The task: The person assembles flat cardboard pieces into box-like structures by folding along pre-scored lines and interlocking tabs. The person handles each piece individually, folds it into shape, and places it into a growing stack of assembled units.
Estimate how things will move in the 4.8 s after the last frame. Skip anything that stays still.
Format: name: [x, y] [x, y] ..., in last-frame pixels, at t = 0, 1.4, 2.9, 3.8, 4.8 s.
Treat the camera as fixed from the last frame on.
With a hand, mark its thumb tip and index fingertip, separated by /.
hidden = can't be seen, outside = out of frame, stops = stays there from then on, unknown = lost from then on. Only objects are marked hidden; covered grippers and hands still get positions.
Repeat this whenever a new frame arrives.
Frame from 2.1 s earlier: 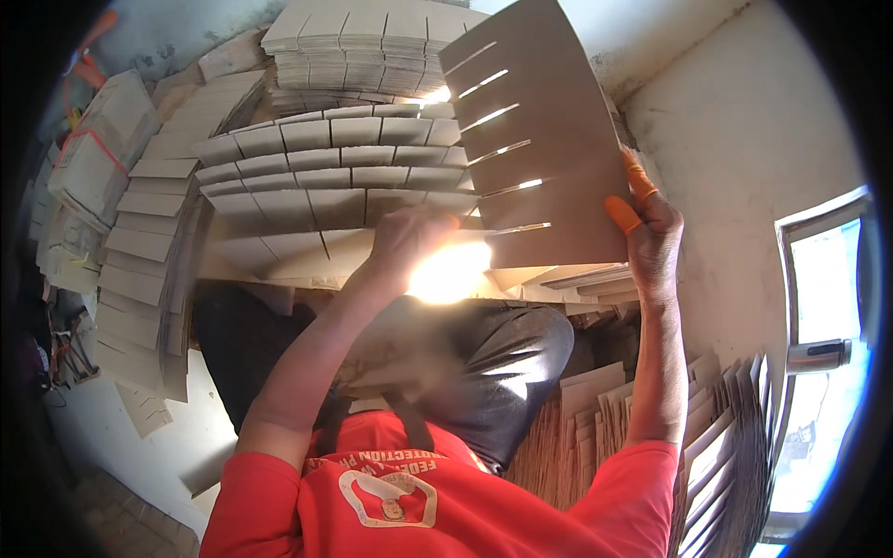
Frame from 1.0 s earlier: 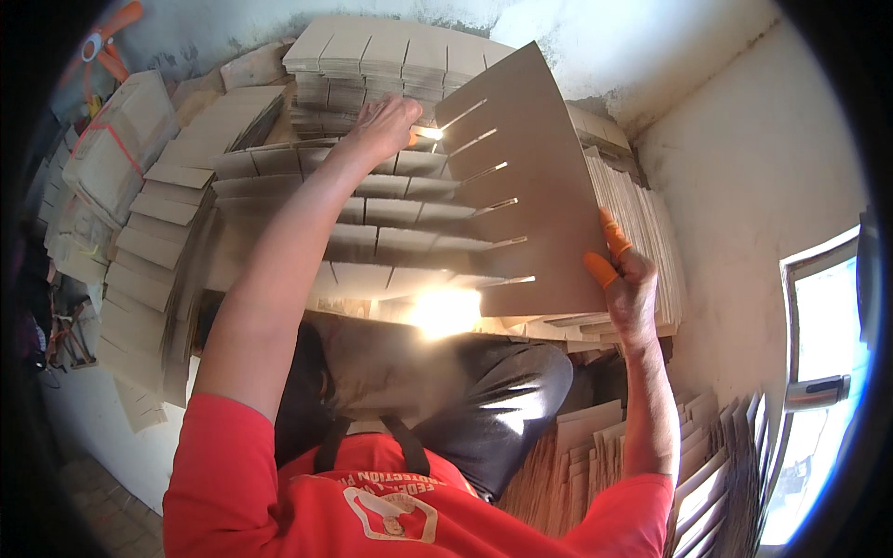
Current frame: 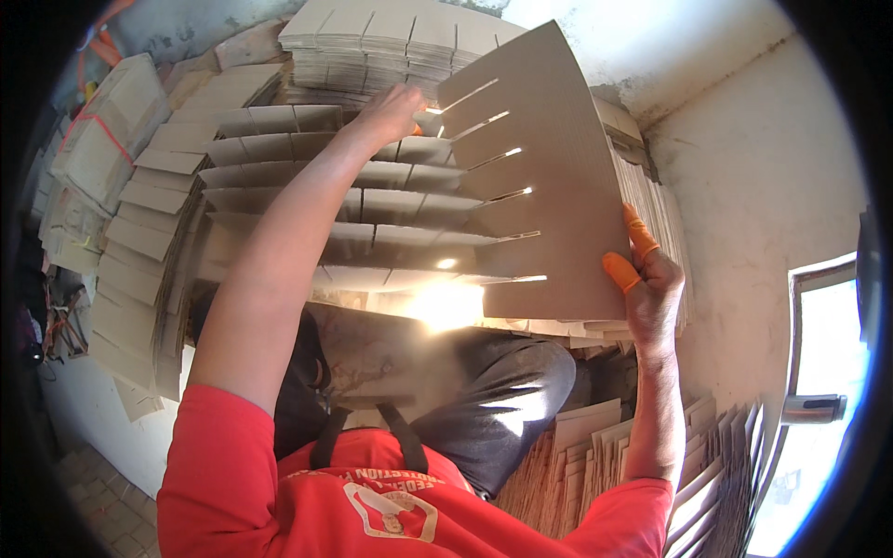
short slotted cardboard sheet: [539, 188] [496, 188] [494, 219] stops
short slotted cardboard sheet: hidden [576, 207] [665, 148] [509, 169] [483, 182]
left hand: [414, 127]/[416, 109] [406, 114]/[405, 106] [505, 240]/[484, 170] [402, 279]/[414, 269] [405, 273]/[412, 265]
right hand: [611, 263]/[626, 209] [551, 257]/[531, 211] [708, 251]/[746, 210] [601, 234]/[617, 153] [565, 250]/[575, 172]

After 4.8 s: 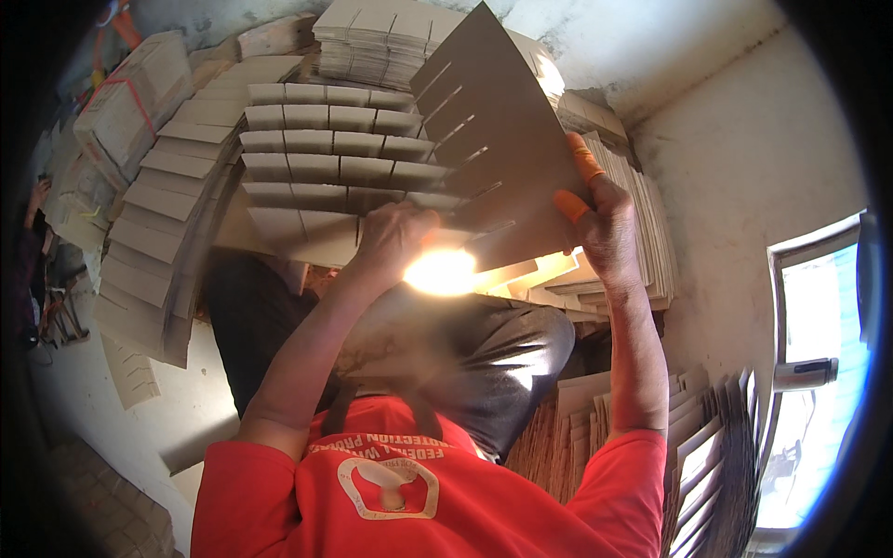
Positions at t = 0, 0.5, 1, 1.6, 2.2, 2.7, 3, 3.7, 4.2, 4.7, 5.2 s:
cardboard divider grid: [384, 170] [381, 168] [384, 165] [410, 175] [432, 177] [419, 178] [392, 177] [371, 173] [383, 170] [385, 171] [394, 168]
short slotted cardboard sheet: [500, 146] [467, 149] [456, 149] [447, 176] [447, 176] [447, 176] hidden hidden hidden hidden hidden
short slotted cardboard sheet: hidden [578, 182] [578, 182] [578, 182] [590, 205] [669, 146] [564, 133] [440, 134] [415, 137] [401, 139] [405, 140]
left hand: [426, 231]/[433, 223] [419, 229]/[432, 223] [427, 226]/[431, 218] [428, 235]/[439, 208] [371, 223]/[374, 178] [367, 232]/[362, 199] [363, 230]/[365, 214] [367, 223]/[369, 210] [376, 222]/[374, 211] [379, 219]/[376, 209] [373, 214]/[371, 203]
right hand: [566, 200]/[571, 139] [511, 202]/[508, 141] [489, 209]/[473, 138] [577, 216]/[575, 197] [619, 241]/[629, 241] [690, 201]/[692, 206] [626, 184]/[652, 139] [512, 174]/[532, 119] [482, 183]/[485, 133] [439, 193]/[440, 135] [442, 212]/[440, 190]

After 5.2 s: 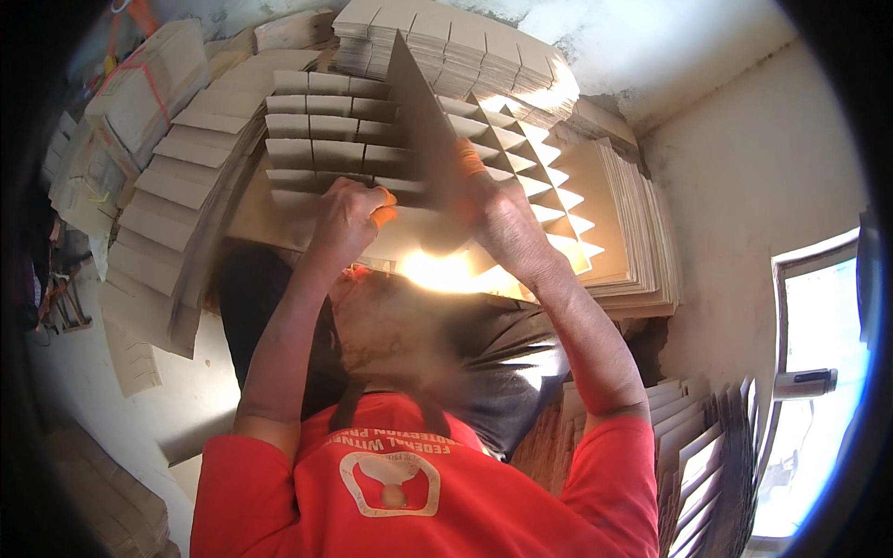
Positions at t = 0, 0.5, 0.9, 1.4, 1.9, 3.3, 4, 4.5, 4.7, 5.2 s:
cardboard divider grid: [412, 167] [417, 172] [424, 170] [440, 175] [433, 179] [375, 172] [401, 161] [407, 161] [408, 165] [418, 167]
short slotted cardboard sheet: [430, 139] [428, 140] [424, 169] [424, 169] [424, 169] hidden hidden hidden hidden hidden
short slotted cardboard sheet: [593, 202] [593, 202] [593, 202] [590, 199] [696, 157] [390, 121] [372, 130] [379, 133] [379, 138] [374, 138]
left hand: [390, 211]/[389, 200] [388, 216]/[385, 205] [391, 215]/[390, 202] [386, 217]/[385, 205] [372, 220]/[376, 189] [359, 205]/[360, 195] [360, 199]/[360, 191] [361, 199]/[360, 189] [359, 200]/[362, 191] [356, 205]/[359, 194]
right hand: [461, 212]/[460, 190] [464, 225]/[457, 215] [438, 227]/[442, 195] [603, 250]/[625, 235] [692, 216]/[709, 208] [454, 156]/[448, 97] [423, 157]/[404, 107] [419, 171]/[410, 106] [423, 173]/[410, 106] [420, 187]/[401, 143]

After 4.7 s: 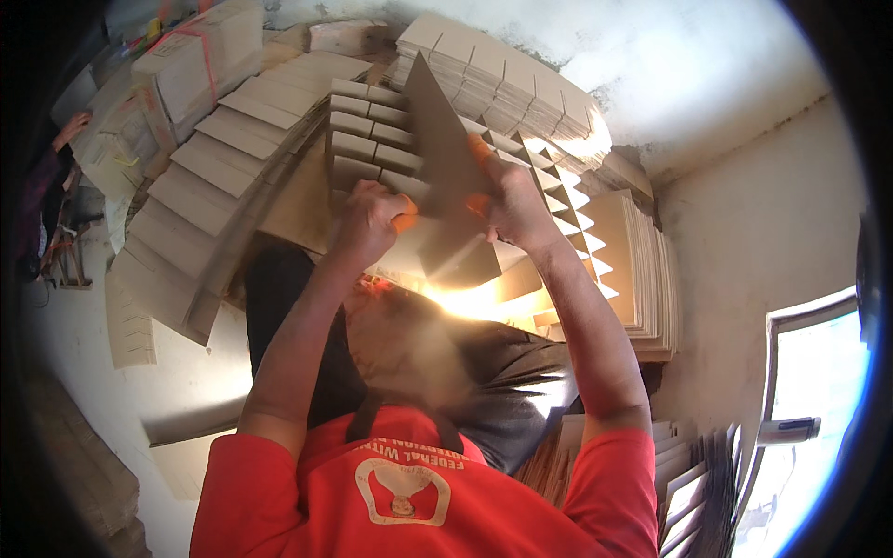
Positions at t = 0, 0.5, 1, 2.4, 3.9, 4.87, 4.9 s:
cardboard divider grid: [453, 193] [463, 195] [460, 198] [468, 205] [451, 204] [457, 180] [460, 185]
short slotted cardboard sheet: [444, 165] [438, 164] [421, 183] [418, 186] hidden hidden hidden
short slotted cardboard sheet: [611, 251] [611, 251] [611, 251] [680, 164] [369, 146] [365, 163] [367, 164]
left hand: [405, 218]/[410, 210] [402, 223]/[407, 212] [400, 224]/[404, 217] [358, 220]/[352, 180] [374, 207]/[371, 196] stops
right hand: [475, 204]/[471, 138] [470, 216]/[456, 171] [424, 255]/[427, 200] [702, 222]/[729, 200] [426, 161]/[423, 115] [387, 192]/[387, 188] [387, 190]/[386, 189]

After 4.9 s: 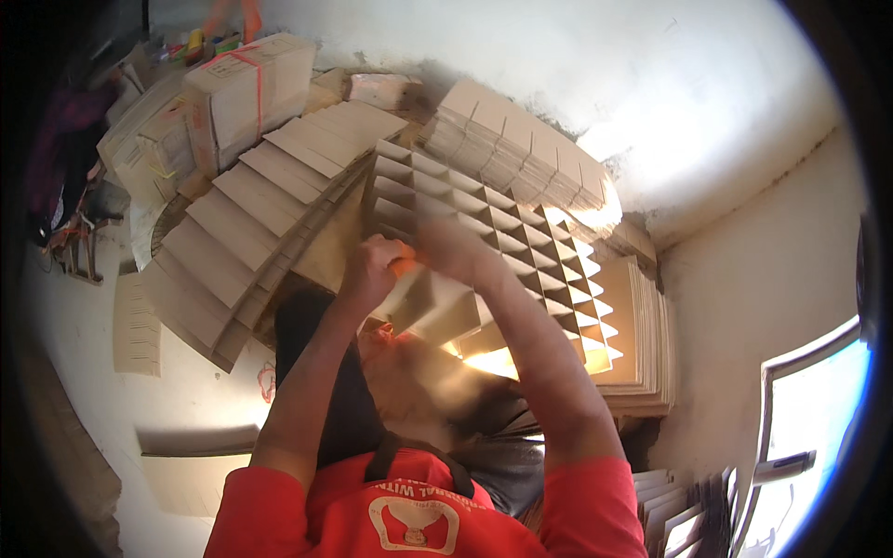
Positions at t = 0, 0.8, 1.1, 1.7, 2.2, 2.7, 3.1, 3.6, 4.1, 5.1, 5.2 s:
cardboard divider grid: [488, 251] [494, 277] [520, 250] [297, 145] [336, 165] stops
short slotted cardboard sheet: [618, 318] [618, 318] [618, 318] [618, 318] [609, 308] [651, 292] [700, 241] [688, 237] [686, 238] [685, 247] [684, 247]
long slotted cardboard strip: hidden [520, 140] [520, 140] [520, 140] [520, 140] [520, 140] [520, 140] [520, 149] [524, 150] [491, 245] [498, 242]
left hand: [412, 265]/[412, 253] [442, 237]/[489, 221] [493, 223]/[491, 205] [279, 147]/[284, 140] [314, 227]/[302, 225] [412, 229]/[394, 217] [577, 195]/[584, 170] [569, 187]/[570, 189] [576, 194]/[580, 190] [562, 295]/[573, 283] [571, 294]/[580, 276]
right hand: [422, 250]/[420, 248] [481, 325]/[500, 304] [559, 330]/[580, 306] [612, 355]/[625, 338] [626, 344]/[634, 343] [650, 339]/[650, 339] [649, 316]/[657, 314] [643, 293]/[644, 302] [645, 291]/[644, 300] [632, 284]/[631, 283] [631, 284]/[630, 283]

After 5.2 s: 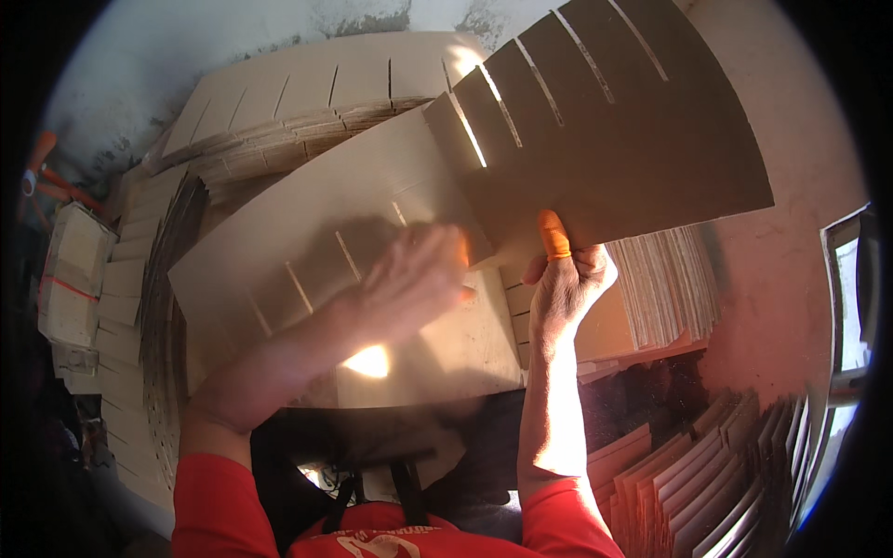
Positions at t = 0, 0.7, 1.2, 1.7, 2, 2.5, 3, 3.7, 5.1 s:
short slotted cardboard sheet: [607, 126] [584, 137] [613, 136] [607, 135] [611, 131] [581, 137] [572, 134] [574, 129] [556, 150]
long slotted cardboard strip: [332, 244] [381, 253] [370, 246] [371, 246] [370, 246] [359, 286] [375, 280] stops
long slotted cardboard strip: [321, 86] [337, 87] [309, 103] [304, 115] [317, 121] [347, 253] [366, 251] [368, 280] [368, 268]
long slotted cardboard strip: hidden hidden hidden hidden hidden [334, 80] [325, 92] [318, 167] [364, 245]
long slotted cardboard strip: hidden hidden hidden hidden hidden hidden hidden [328, 63] [315, 107]
left hand: [453, 275]/[454, 239] [389, 90]/[397, 82] [384, 97]/[391, 93] [382, 105]/[398, 80] [399, 129]/[418, 102] [490, 255]/[468, 200] [402, 107]/[403, 105] [428, 190]/[427, 183] [410, 118]/[419, 105]
right hand: [551, 214]/[550, 213] [538, 218]/[538, 217] [557, 219]/[558, 217] [550, 223]/[552, 220] [550, 222]/[553, 215] [528, 236]/[532, 220] [515, 233]/[517, 220] [517, 228]/[520, 224] [534, 226]/[531, 228]

